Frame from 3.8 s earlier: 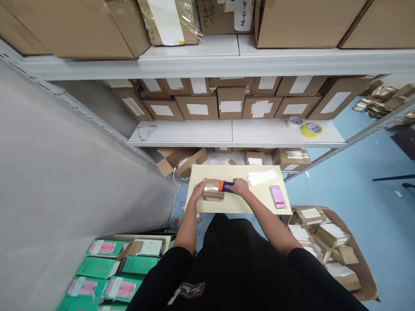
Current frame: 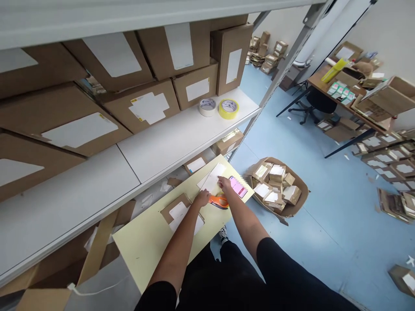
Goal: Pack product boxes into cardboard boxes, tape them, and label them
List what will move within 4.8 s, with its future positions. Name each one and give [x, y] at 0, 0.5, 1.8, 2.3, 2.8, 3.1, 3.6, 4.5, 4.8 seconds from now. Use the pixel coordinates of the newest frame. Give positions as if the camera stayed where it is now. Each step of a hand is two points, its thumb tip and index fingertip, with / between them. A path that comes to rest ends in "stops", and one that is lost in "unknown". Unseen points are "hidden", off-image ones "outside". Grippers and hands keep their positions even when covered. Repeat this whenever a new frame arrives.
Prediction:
white shipping label: [211, 183] [211, 183] [239, 183] [219, 216] [173, 247] [176, 248] [176, 251] [197, 266] [195, 268]
strip of white labels: [217, 172] [218, 170] [203, 188] [208, 186] [212, 185] stops
left hand: [210, 194]/[211, 195] [206, 185]/[203, 179] [206, 188]/[204, 183] [218, 227]/[213, 217] [179, 261]/[175, 241] [184, 260]/[179, 243] [182, 263]/[178, 246] [202, 265]/[204, 251] [192, 278]/[201, 256]
right hand: [218, 176]/[220, 177] [216, 178]/[221, 182] [246, 185]/[245, 182] [224, 220]/[221, 201] [210, 247]/[205, 244] [210, 250]/[209, 246] [208, 256]/[208, 254] [203, 273]/[202, 266] [205, 267]/[206, 260]

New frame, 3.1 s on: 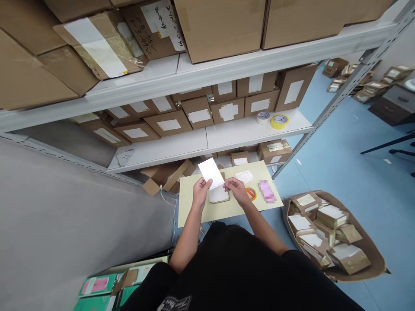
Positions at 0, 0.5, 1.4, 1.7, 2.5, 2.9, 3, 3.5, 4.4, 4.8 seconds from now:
white shipping label: [211, 173] [210, 173] [215, 187] [214, 187] [202, 195] [159, 192] [154, 195] [132, 205] [197, 191] [205, 190]
label backing paper: hidden hidden hidden hidden [207, 198] [199, 189] [190, 192] [152, 179] hidden hidden
left hand: [211, 179]/[212, 177] [210, 179]/[211, 177] [218, 188]/[222, 186] [212, 185]/[219, 187] [195, 194]/[199, 197] [154, 193]/[162, 194] [149, 196]/[157, 197] [130, 209]/[136, 208] [191, 203]/[189, 198] [200, 194]/[197, 195]
right hand: [225, 183]/[225, 185] [223, 184]/[223, 186] [217, 188]/[218, 189] [219, 189]/[220, 190] [208, 195]/[214, 195] [198, 190]/[203, 186] [188, 192]/[193, 188] [151, 180]/[157, 179] [196, 195]/[201, 202] [205, 192]/[211, 198]

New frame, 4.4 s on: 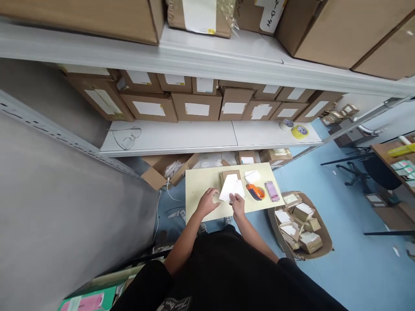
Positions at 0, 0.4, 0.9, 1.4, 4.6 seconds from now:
small taped cardboard box: [232, 183] [232, 183] [232, 183] [232, 183] [304, 205]
left hand: [220, 201]/[219, 194] [227, 191]/[222, 192] [224, 183]/[222, 183] [223, 183]/[221, 182] [299, 212]/[295, 203]
right hand: [229, 192]/[232, 200] [234, 189]/[239, 196] [232, 184]/[236, 181] [231, 182]/[235, 180] [306, 223]/[304, 217]

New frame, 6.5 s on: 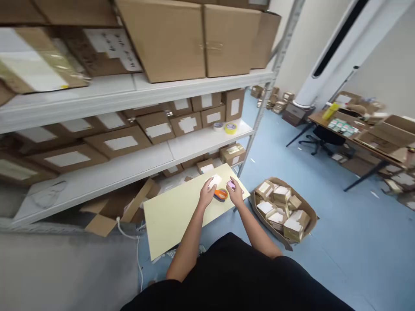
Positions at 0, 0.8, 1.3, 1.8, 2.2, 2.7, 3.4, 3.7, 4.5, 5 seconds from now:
orange and blue tape dispenser: [220, 194] [221, 197] [221, 199] [212, 191] [199, 188] [180, 197] [176, 196] [179, 193] [196, 144] [201, 143]
left hand: [216, 185]/[214, 178] [202, 208]/[199, 204] [204, 221]/[201, 218] [194, 211]/[193, 208] [169, 198]/[171, 193] [162, 193]/[166, 193] [145, 192]/[154, 193] [146, 193]/[146, 182] [173, 180]/[167, 170] [178, 191]/[175, 185]

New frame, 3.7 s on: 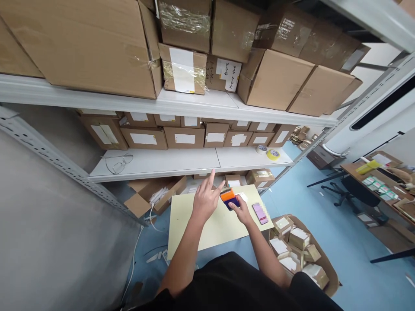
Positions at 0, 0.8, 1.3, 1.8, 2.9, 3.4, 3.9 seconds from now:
orange and blue tape dispenser: [230, 199] [242, 157] stops
left hand: [221, 190]/[221, 180] [237, 186]/[233, 175] [235, 197]/[232, 190] [213, 245]/[204, 232] outside outside outside
right hand: [230, 202]/[231, 201] [247, 162]/[245, 158] [247, 166]/[246, 157] [217, 212]/[209, 201] outside outside outside

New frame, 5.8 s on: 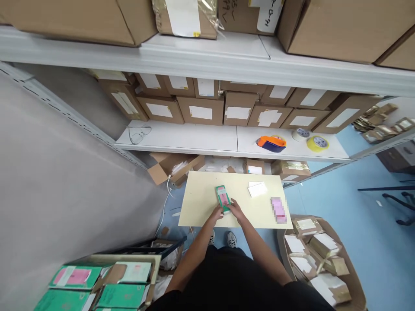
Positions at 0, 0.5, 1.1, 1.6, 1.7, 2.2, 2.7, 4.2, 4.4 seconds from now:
green and pink product box: [223, 198] [220, 191] [218, 192] [217, 191] [217, 190] [218, 191] [217, 189] [225, 197] [227, 195]
left hand: [224, 205]/[225, 204] [215, 196]/[218, 188] [218, 194]/[217, 184] [214, 191]/[216, 188] [215, 194]/[216, 188] [220, 193]/[216, 190] [215, 186]/[216, 180] [224, 204]/[226, 191] [222, 205]/[225, 191]
right hand: [226, 205]/[228, 199] [218, 198]/[219, 186] [216, 201]/[223, 187] [219, 197]/[221, 186] [219, 197]/[222, 186] [217, 198]/[220, 186] [216, 198]/[218, 187] [227, 200]/[228, 196] [228, 199]/[232, 192]

